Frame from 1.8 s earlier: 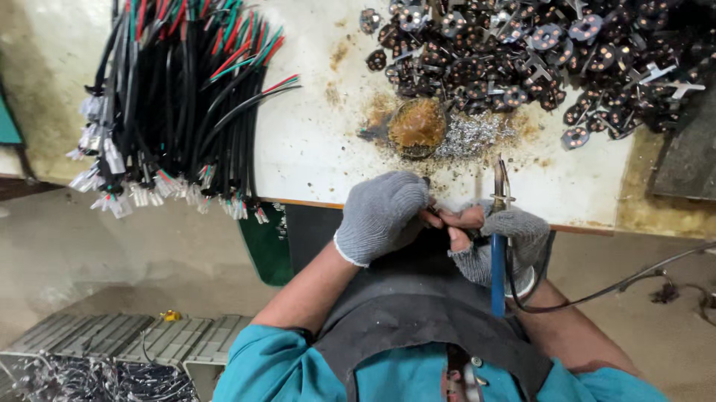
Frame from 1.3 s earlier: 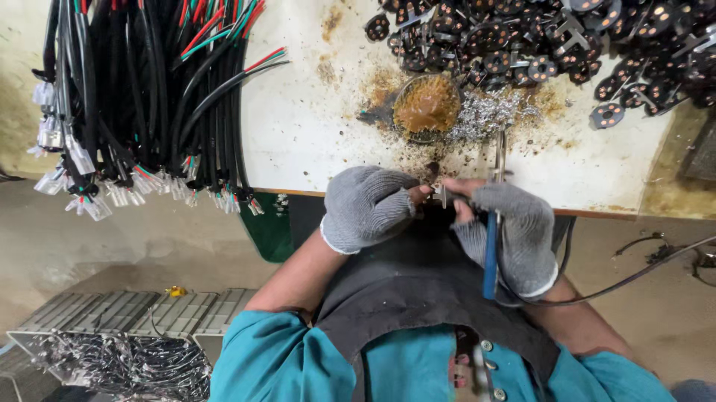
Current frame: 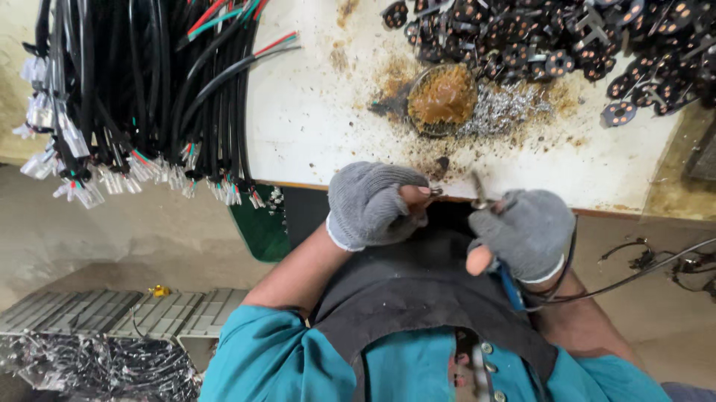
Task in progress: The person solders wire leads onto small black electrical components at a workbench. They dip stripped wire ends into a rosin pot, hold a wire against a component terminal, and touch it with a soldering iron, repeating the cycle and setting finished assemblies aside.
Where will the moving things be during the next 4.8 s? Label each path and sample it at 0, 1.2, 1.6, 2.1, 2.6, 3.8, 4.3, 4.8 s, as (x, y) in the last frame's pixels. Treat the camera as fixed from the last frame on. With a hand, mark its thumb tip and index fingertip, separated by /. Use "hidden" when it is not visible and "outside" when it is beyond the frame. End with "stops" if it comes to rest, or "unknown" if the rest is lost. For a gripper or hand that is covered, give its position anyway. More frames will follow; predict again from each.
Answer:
blue-handled soldering iron: (497, 246) (489, 236) (491, 239) (534, 197) (496, 190) stops
small round black component: (434, 192) (449, 169) (445, 162) (447, 173) (444, 168) stops
black cable with coloured leads: (204, 94) (204, 94) (204, 94) (204, 94) (204, 94) (204, 94) (229, 81) (29, 199)
left hand: (428, 207)/(427, 194) (434, 186)/(447, 167) (427, 180)/(445, 164) (438, 211)/(430, 205) outside unknown
right hand: (458, 252)/(475, 218) (460, 237)/(482, 244) (462, 238)/(484, 241) (491, 180)/(519, 173) (441, 184)/(473, 174) (443, 185)/(464, 179) (442, 177)/(465, 171) (440, 181)/(469, 173)

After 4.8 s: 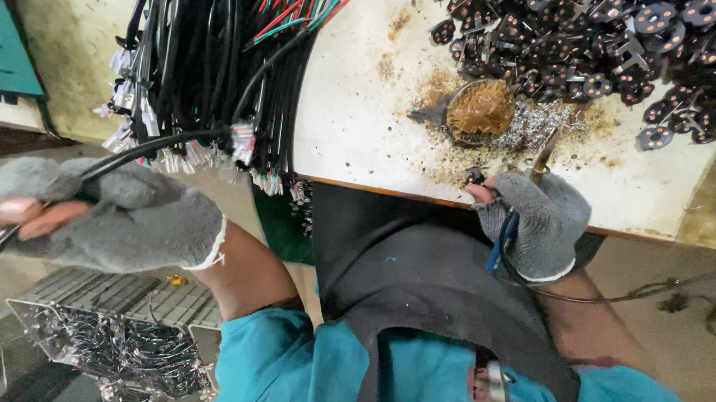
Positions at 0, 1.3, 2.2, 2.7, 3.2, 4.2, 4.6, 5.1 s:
blue-handled soldering iron: (522, 201) (572, 275) (567, 249) (565, 256) (578, 241) (568, 240) (568, 232) (543, 191)
black cable with coloured leads: (95, 171) (473, 258) (470, 230) (471, 225) (466, 224) (460, 219) (427, 226) (414, 134)
left hand: (12, 191)/(23, 181) (484, 284)/(490, 262) (479, 249)/(472, 241) (472, 241)/(476, 233) (481, 240)/(484, 229) (475, 237)/(474, 230) (463, 216)/(451, 211) (448, 117)/(433, 116)
right hand: (469, 189)/(499, 182) (492, 274)/(505, 264) (492, 243)/(537, 227) (488, 238)/(498, 233) (500, 231)/(524, 221) (495, 234)/(536, 221) (495, 218)/(506, 212) (489, 179)/(510, 186)

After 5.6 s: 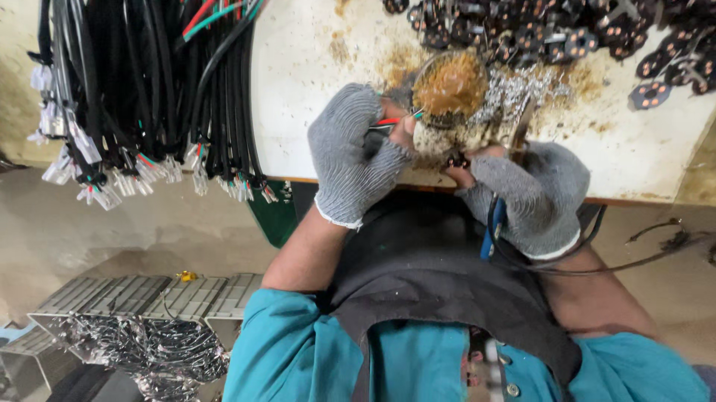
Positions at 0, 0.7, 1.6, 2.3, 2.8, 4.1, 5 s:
blue-handled soldering iron: (506, 181) (522, 234) (499, 234) (507, 233) (511, 236) (514, 238) (518, 241)
black cable with coloured leads: (388, 123) (448, 175) (449, 169) (452, 170) stops
left hand: (410, 124)/(392, 126) (443, 192)/(440, 164) (447, 186)/(440, 163) (446, 185)/(443, 163) (447, 177)/(439, 166) (447, 188)/(440, 169) (447, 184)/(441, 168)
right hand: (453, 170)/(478, 172) (485, 225)/(498, 201) (485, 234)/(478, 212) (483, 227)/(479, 210) (485, 222)/(487, 207) (488, 232)/(483, 210) (488, 229)/(486, 209)

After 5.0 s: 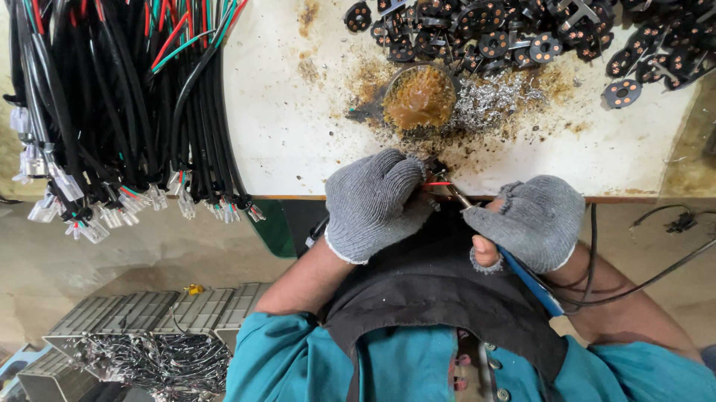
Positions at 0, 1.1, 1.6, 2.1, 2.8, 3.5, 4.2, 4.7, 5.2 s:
blue-handled soldering iron: (501, 247) (509, 247) (531, 230) (518, 191) (502, 208) (516, 223) (523, 237) (545, 192) (548, 184)
small round black component: (434, 169) (434, 169) (436, 171) (435, 171) (437, 172) (441, 187) (429, 188) (359, 94) (360, 91)
black cable with coloured leads: (430, 185) (430, 186) (431, 186) (433, 186) (433, 185) (435, 211) (429, 230) (362, 133) (366, 132)
left hand: (424, 196)/(417, 181) (426, 201)/(419, 180) (425, 198)/(418, 184) (426, 194)/(418, 183) (426, 191)/(422, 179) (430, 217)/(428, 214) (440, 244)/(428, 238) (385, 134)/(368, 137) (389, 130)/(372, 135)
right hand: (471, 237)/(468, 217) (479, 232)/(481, 217) (500, 198)/(506, 188) (462, 187)/(463, 176) (440, 213)/(466, 195) (449, 209)/(461, 209) (456, 238)/(469, 231) (483, 180)/(507, 182) (482, 165)/(493, 171)

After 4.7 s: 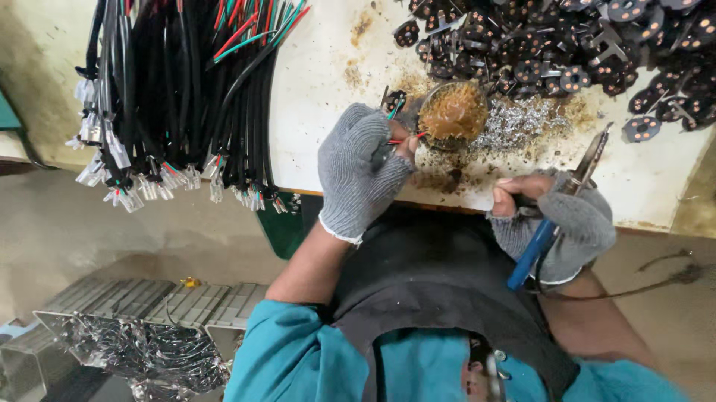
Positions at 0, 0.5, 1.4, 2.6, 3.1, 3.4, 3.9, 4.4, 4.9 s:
blue-handled soldering iron: (559, 210) (563, 203) (546, 227) (512, 212) (508, 211) (518, 245) (499, 254) (505, 256) (514, 264)
small round black component: (394, 102) (395, 99) (438, 191) (459, 180) stops
black cable with coloured leads: (394, 136) (397, 136) (414, 224) (453, 192) (452, 190) (452, 184) stops
left hand: (415, 140)/(399, 141) (418, 137)/(403, 139) (429, 240)/(411, 229) (444, 204)/(438, 188) (451, 198)/(442, 190) (453, 192)/(439, 191) stops
right hand: (501, 193)/(524, 197) (501, 180)/(512, 187) (481, 215)/(499, 207) (472, 197)/(480, 193) (475, 200)/(472, 193) (479, 257)/(497, 214) (479, 250)/(479, 232) (479, 248)/(478, 230) (481, 247)/(483, 234)

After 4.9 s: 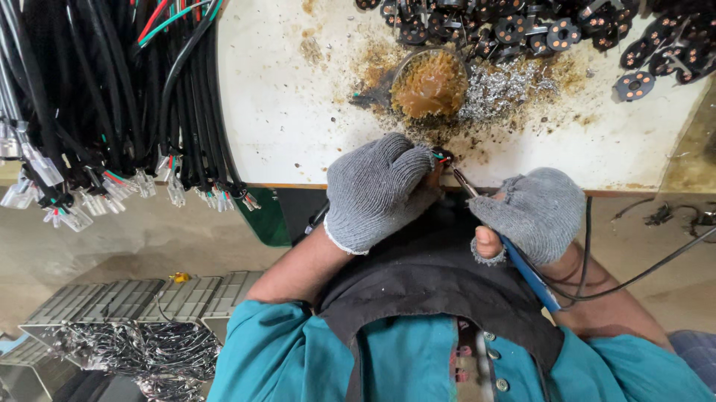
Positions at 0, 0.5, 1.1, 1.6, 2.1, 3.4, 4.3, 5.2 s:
blue-handled soldering iron: (505, 240) (497, 234) (500, 238) (512, 240) (535, 200) (505, 190) (566, 233) (567, 211)
left hand: (438, 172)/(423, 176) (439, 172)/(421, 177) (439, 179)/(423, 180) (440, 181)/(422, 179) (438, 177)/(423, 179) (443, 186)/(424, 182) unknown
right hand: (469, 225)/(471, 211) (469, 222)/(464, 209) (469, 225)/(467, 207) (480, 225)/(483, 208) (487, 206)/(497, 190) (461, 177)/(457, 159) (518, 203)/(539, 189) (503, 182)/(521, 176)

